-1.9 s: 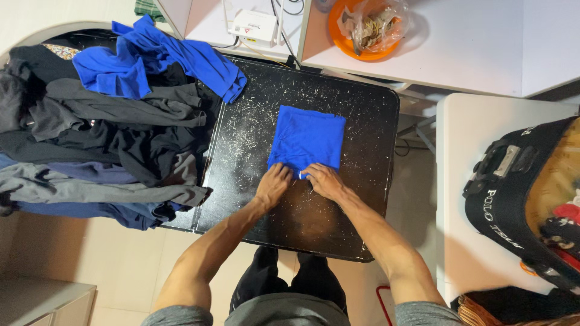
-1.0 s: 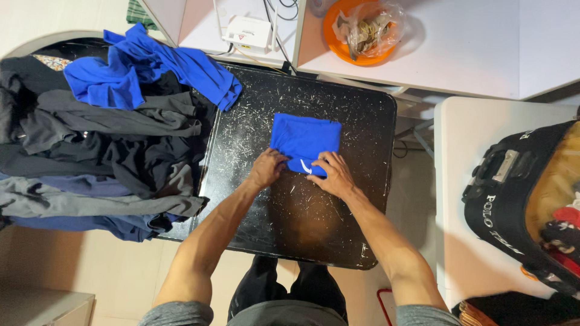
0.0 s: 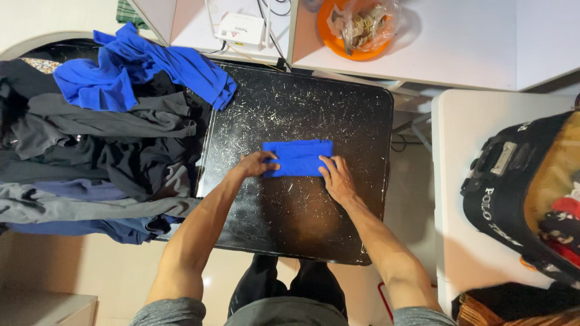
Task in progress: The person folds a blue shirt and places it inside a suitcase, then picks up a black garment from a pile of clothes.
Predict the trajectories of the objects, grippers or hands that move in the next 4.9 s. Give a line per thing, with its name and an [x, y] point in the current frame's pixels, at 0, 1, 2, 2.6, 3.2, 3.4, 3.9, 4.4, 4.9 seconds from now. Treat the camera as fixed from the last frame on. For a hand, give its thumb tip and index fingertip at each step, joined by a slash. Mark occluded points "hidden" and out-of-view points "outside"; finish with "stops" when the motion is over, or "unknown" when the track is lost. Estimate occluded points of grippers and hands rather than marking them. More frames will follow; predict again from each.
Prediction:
blue shirt with white logo: [297, 158] [319, 175] [335, 189] [474, 173] outside outside [572, 160] [536, 155] [567, 155]
left hand: [278, 168]/[275, 158] [298, 188]/[295, 174] [311, 175]/[299, 170] [427, 137]/[417, 126] outside [540, 167]/[577, 138] [509, 143]/[535, 129] [471, 151]/[488, 144] [511, 140]/[519, 133]
right hand: [321, 169]/[322, 157] [330, 193]/[332, 167] [348, 192]/[351, 175] [487, 179]/[491, 165] outside outside [549, 177]/[579, 159] [540, 175]/[563, 155] [546, 173]/[573, 153]

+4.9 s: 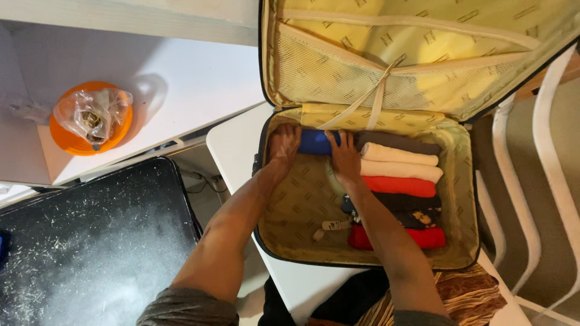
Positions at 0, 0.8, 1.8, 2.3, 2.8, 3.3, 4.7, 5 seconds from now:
blue shirt with white logo: [314, 142] [306, 151] [294, 163] stops
blue short-sleeved shirt: [2, 245] [2, 245] [2, 245] [2, 245] [2, 245] [2, 245] outside [48, 287]
left hand: [293, 142]/[294, 132] [293, 162]/[291, 142] [43, 313]/[16, 300] outside outside outside [21, 321]/[16, 318] [39, 292]/[49, 285]
right hand: [328, 157]/[327, 131] [323, 165]/[323, 137] [75, 282]/[56, 264] outside [12, 322]/outside outside [24, 307]/[29, 303] [111, 308]/[120, 307]

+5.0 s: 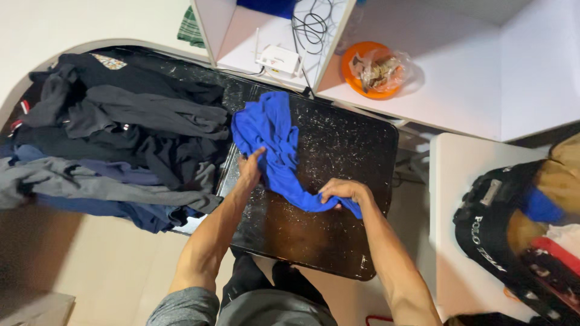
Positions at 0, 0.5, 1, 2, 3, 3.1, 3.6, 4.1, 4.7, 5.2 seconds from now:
blue short-sleeved shirt: [276, 152] [295, 151] [300, 116] [321, 157] [293, 168] [296, 166] [300, 172] [307, 169] [317, 154] [315, 122]
left hand: [262, 149]/[252, 147] [272, 137]/[262, 132] [250, 94]/[239, 67] [279, 108]/[284, 118] [262, 139]/[256, 139] [270, 137]/[266, 135] [292, 128]/[298, 123] [308, 124]/[311, 116] [321, 108]/[319, 100] [315, 68]/[310, 62]
right hand: [323, 201]/[324, 204] [356, 169]/[354, 167] [343, 144]/[360, 105] [391, 128]/[389, 121] [325, 142]/[327, 148] [322, 132]/[326, 140] [304, 138]/[305, 133] [307, 133]/[315, 123] [330, 119]/[338, 108] [355, 119]/[361, 114]

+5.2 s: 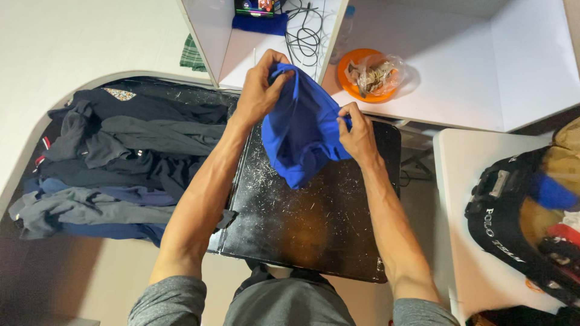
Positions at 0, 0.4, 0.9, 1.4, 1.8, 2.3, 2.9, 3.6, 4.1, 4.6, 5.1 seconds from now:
blue short-sleeved shirt: [300, 125] [292, 114] [290, 126] [301, 117] [295, 109] [319, 91] [329, 100] [368, 132] [364, 158] [507, 145] [346, 159]
left hand: [291, 73]/[286, 69] [290, 56]/[283, 47] [298, 86]/[292, 80] [274, 61]/[266, 57] [278, 31]/[270, 25] [274, 30]/[262, 20] [307, 31]/[296, 20] [353, 102]/[342, 87] [330, 138]/[335, 128] [439, 85]/[453, 78] [280, 119]/[289, 120]
right hand: [339, 119]/[343, 113] [317, 137]/[319, 136] [295, 141]/[300, 142] [348, 112]/[352, 120] [323, 142]/[329, 130] [406, 95]/[415, 103] [435, 93]/[443, 95] [468, 123]/[461, 118] [457, 151]/[451, 148] outside [313, 200]/[310, 203]

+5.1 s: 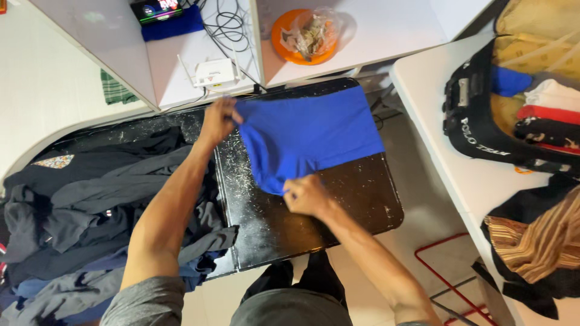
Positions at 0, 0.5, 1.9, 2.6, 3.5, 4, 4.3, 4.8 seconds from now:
blue short-sleeved shirt: [306, 136] [279, 159] [278, 155] [278, 154] [287, 153] [281, 159] [281, 157] [276, 159]
left hand: [229, 120]/[238, 118] [193, 158]/[192, 144] [365, 149]/[364, 147] [366, 157]/[367, 153] [266, 213]/[260, 211] [238, 227]/[225, 228] [234, 226]/[224, 226] [226, 223]/[229, 217]
right hand: [288, 188]/[286, 192] [240, 242]/[229, 222] [368, 162]/[372, 162] [366, 151]/[366, 149] [390, 151]/[395, 150] [372, 173]/[378, 166] [284, 209]/[290, 209] [268, 211]/[275, 211]

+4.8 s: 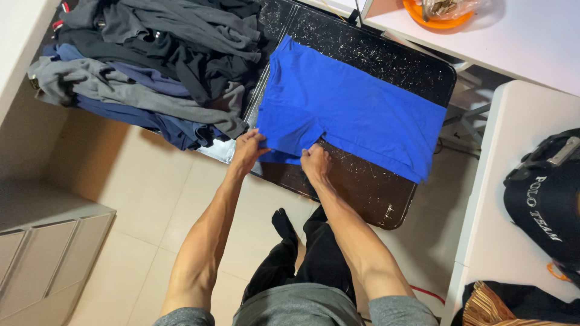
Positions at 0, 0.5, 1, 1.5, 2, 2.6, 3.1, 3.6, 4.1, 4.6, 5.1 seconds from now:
blue short-sleeved shirt: [343, 106] [340, 112] [344, 115] [340, 113] [344, 116] [340, 118] [348, 117] [402, 124] [375, 122] [390, 112] [439, 19]
left hand: [262, 135]/[267, 132] [251, 149]/[252, 153] [303, 176]/[302, 157] [301, 173]/[306, 160] [303, 169]/[304, 163] [302, 169]/[305, 161] [301, 171]/[305, 154] [284, 84]/[290, 77] [284, 98]/[278, 89] [277, 53]/[280, 49] outside
right hand: [304, 149]/[309, 153] [297, 163]/[303, 168] [318, 161]/[317, 155] [428, 175]/[421, 183] [418, 178]/[407, 182] [423, 173]/[422, 177] [447, 167]/[452, 170] [566, 112]/[579, 118] [566, 122]/outside [576, 118]/outside outside

